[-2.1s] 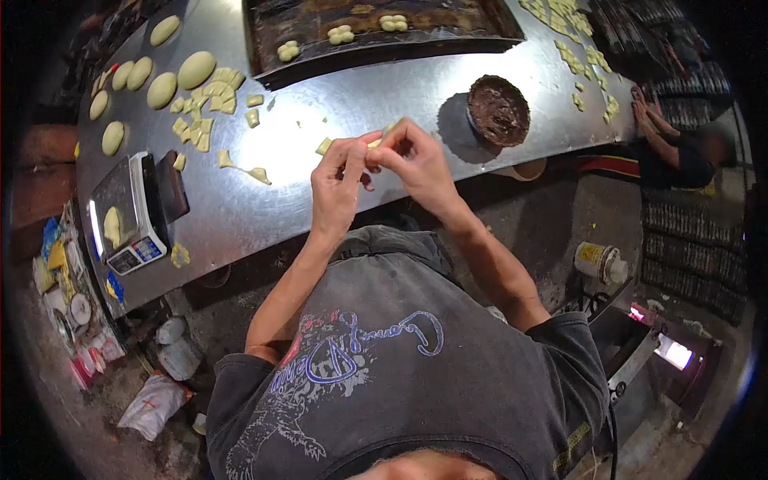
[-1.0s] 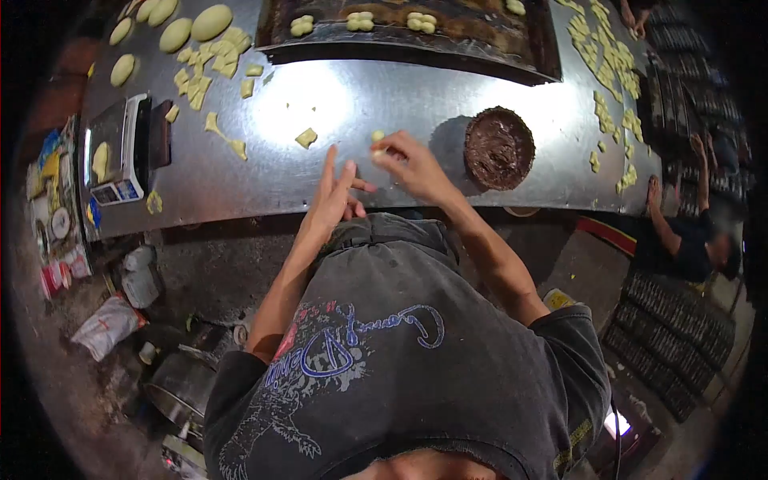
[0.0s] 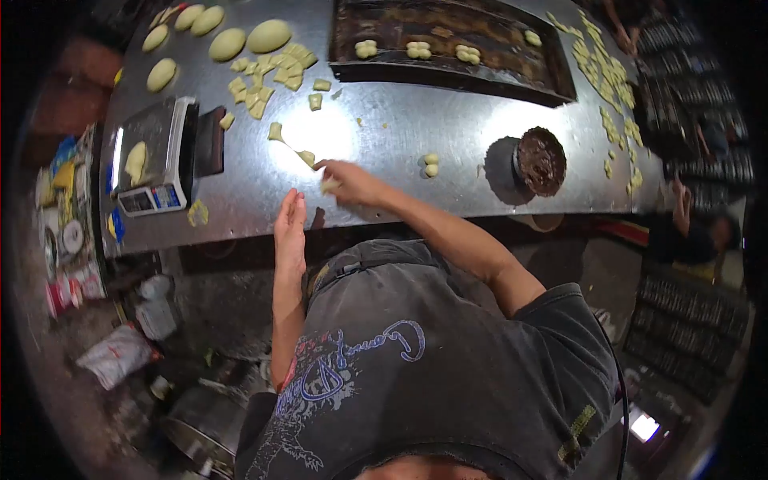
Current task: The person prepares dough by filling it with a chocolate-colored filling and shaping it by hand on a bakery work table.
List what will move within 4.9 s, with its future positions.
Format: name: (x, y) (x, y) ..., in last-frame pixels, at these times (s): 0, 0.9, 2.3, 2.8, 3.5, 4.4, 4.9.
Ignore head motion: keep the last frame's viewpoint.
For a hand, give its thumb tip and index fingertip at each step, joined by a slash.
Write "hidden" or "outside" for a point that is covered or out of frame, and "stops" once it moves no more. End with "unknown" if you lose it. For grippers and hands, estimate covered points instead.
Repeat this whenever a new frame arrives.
small yellow dough piece: (329, 185) (492, 185) (438, 155) (387, 192) (434, 178) (440, 169) (443, 169)
left hand: (298, 199)/(299, 188) (522, 203)/(528, 162) (444, 163)/(443, 146) (391, 165)/(401, 187) (428, 160)/(445, 179) (390, 190)/(385, 186) (313, 157)/(304, 148)
right hand: (327, 192)/(317, 173) (506, 177)/(498, 157) (461, 152)/(447, 151) (387, 212)/(395, 203) (444, 194)/(447, 179) (437, 170)/(439, 164) (422, 180)/(421, 177)

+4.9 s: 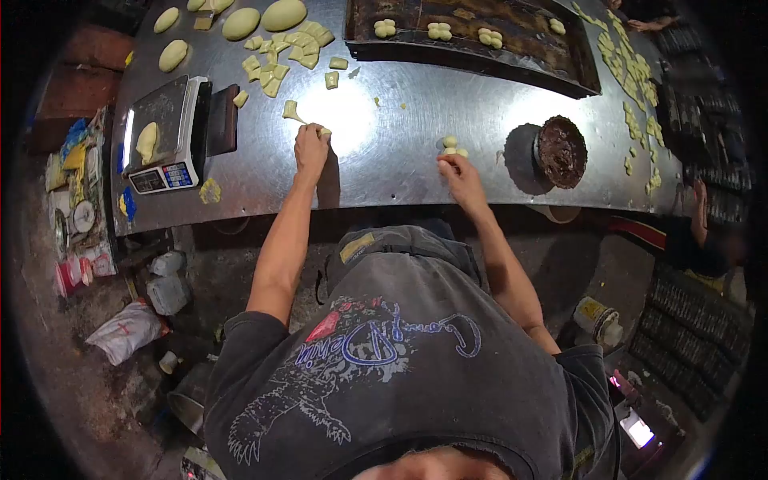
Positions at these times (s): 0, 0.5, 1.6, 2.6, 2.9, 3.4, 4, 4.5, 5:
small yellow dough piece: (323, 131) (395, 150) (544, 146) (445, 129) (421, 136) (457, 133) (493, 125) (470, 151) (466, 145)
left hand: (328, 136)/(319, 127) (385, 148)/(391, 150) (499, 173)/(494, 159) (446, 131)/(452, 121) (421, 142)/(419, 142) (446, 132)/(463, 128) (480, 93)/(501, 128) (442, 129)/(475, 154) (448, 151)/(448, 129)
right hand: (440, 164)/(439, 160) (393, 164)/(397, 146) (544, 154)/(545, 146) (460, 132)/(452, 134) (429, 152)/(423, 134) (451, 146)/(468, 126) (502, 123)/(507, 113) (473, 153)/(470, 136) (457, 158)/(465, 140)

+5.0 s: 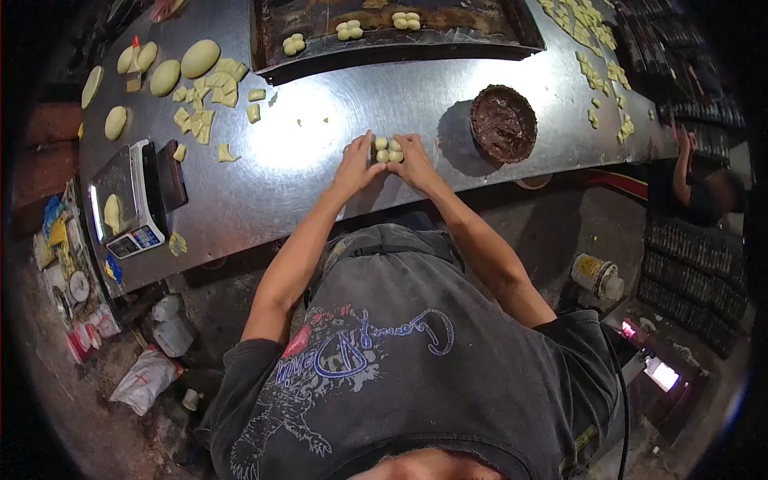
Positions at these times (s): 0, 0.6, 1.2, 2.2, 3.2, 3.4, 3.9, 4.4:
small yellow dough ball: (382, 156) (383, 156) (458, 20) (459, 27) stops
small yellow dough ball: (380, 143) (382, 148) (457, 17) stops
small yellow dough piece: (395, 156) (433, 80) (465, 22) (469, 27) stops
small yellow dough piece: (395, 144) (433, 72) (464, 18) stops
small yellow dough piece: hidden hidden hidden hidden (220, 105) (331, 136) (358, 149) (431, 134)
small yellow dough piece: hidden hidden hidden hidden (216, 112) (325, 133) (348, 155) (361, 159)
small yellow dough piece: hidden hidden hidden hidden (228, 98) (323, 125) (342, 139) (342, 139)
left hand: (377, 156)/(371, 133) (354, 152)/(337, 134) (337, 199)/(333, 194) (211, 142)/(206, 142) (219, 103)/(208, 106) (323, 155)/(327, 145) (312, 177)/(315, 170) (368, 181)/(368, 169)
right hand: (388, 160)/(394, 139) (374, 167)/(386, 135) (447, 22)/(457, 11) (327, 197)/(321, 162) (324, 193)/(320, 159) (333, 190)/(332, 162) (371, 163)/(368, 152) (426, 142)/(425, 133)

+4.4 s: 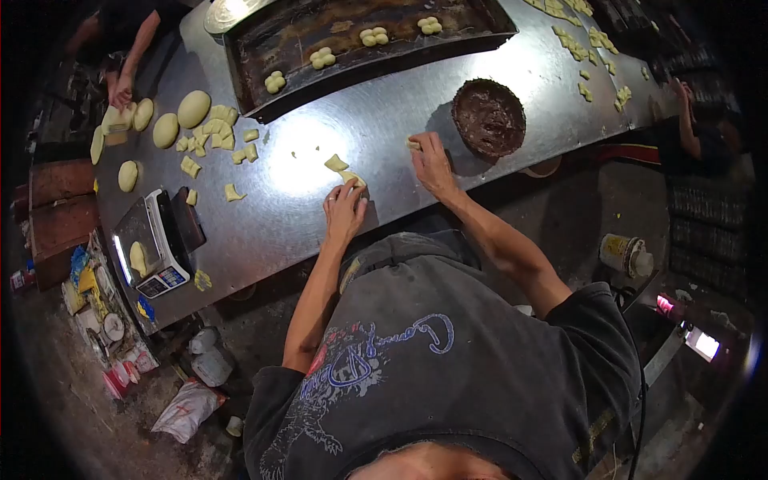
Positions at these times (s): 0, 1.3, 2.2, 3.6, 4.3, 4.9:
small yellow dough piece: (413, 144) hidden (449, 129) (333, 183) (382, 152) (377, 146)
left hand: (364, 200)/(362, 188) (404, 202)/(407, 164) (435, 144)/(432, 132) (329, 204)/(324, 174) (327, 149)/(403, 132) (322, 179)/(321, 176)
right hand: (409, 152)/(407, 144) (383, 188)/(379, 171) (472, 109)/(453, 110) (326, 187)/(330, 171) (372, 142)/(385, 137) (370, 156)/(366, 141)

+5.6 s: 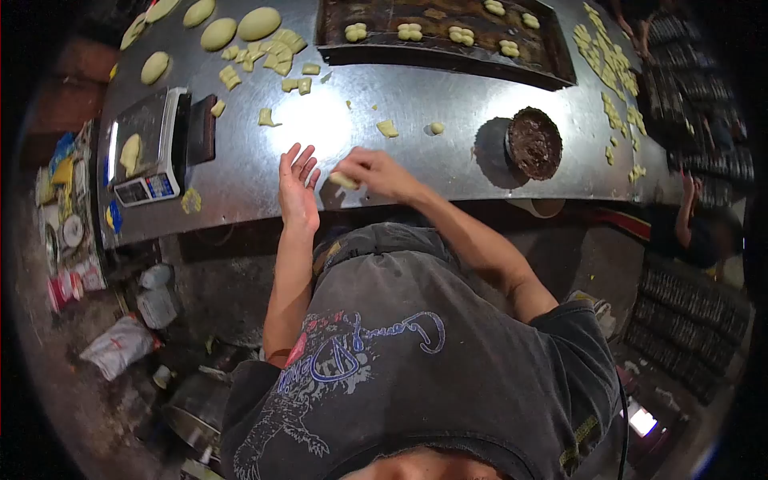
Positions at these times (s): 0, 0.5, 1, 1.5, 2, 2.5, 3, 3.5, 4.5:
small yellow dough piece: (344, 180) (446, 162) (521, 155) (516, 136) (438, 112) (371, 144) (405, 141) (443, 126) (429, 124)
left hand: (285, 155)/(300, 144) (459, 156)/(462, 138) (490, 184)/(486, 162) (501, 141)/(497, 131) (442, 115)/(444, 108) (354, 139)/(367, 143) (409, 141)/(418, 124) (429, 98)/(469, 126) (338, 154)/(347, 152)
right hand: (340, 177)/(337, 173) (427, 154)/(422, 140) (530, 150)/(528, 148) (541, 128)/(526, 125) (460, 113)/(449, 111) (363, 153)/(361, 141) (418, 126)/(420, 128) (457, 112)/(467, 107) (422, 127)/(429, 116)

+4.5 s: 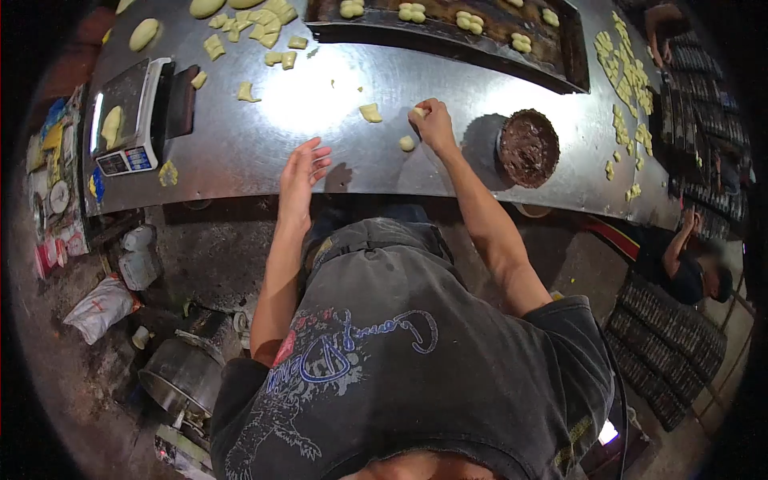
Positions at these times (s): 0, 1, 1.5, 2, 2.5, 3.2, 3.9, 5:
small yellow dough piece: (418, 113) (346, 130) (401, 140) (416, 110) (402, 140) (416, 115) stops
small yellow dough piece: (371, 113) (371, 113) (371, 113) (371, 113) (371, 113) (281, 163) (424, 171) (481, 114)
left hand: (306, 146)/(318, 141) (348, 149)/(356, 124) (373, 114)/(428, 138) (368, 114)/(356, 110) (286, 152)/(298, 141) (237, 145)/(251, 126) (464, 205)/(481, 155) (483, 140)/(481, 132)
right hand: (409, 115)/(418, 105) (349, 137)/(353, 136) (413, 126)/(421, 125) (420, 119)/(419, 104) (396, 155)/(397, 134) (277, 167)/(270, 156) (442, 165)/(435, 142) (519, 132)/(498, 105)

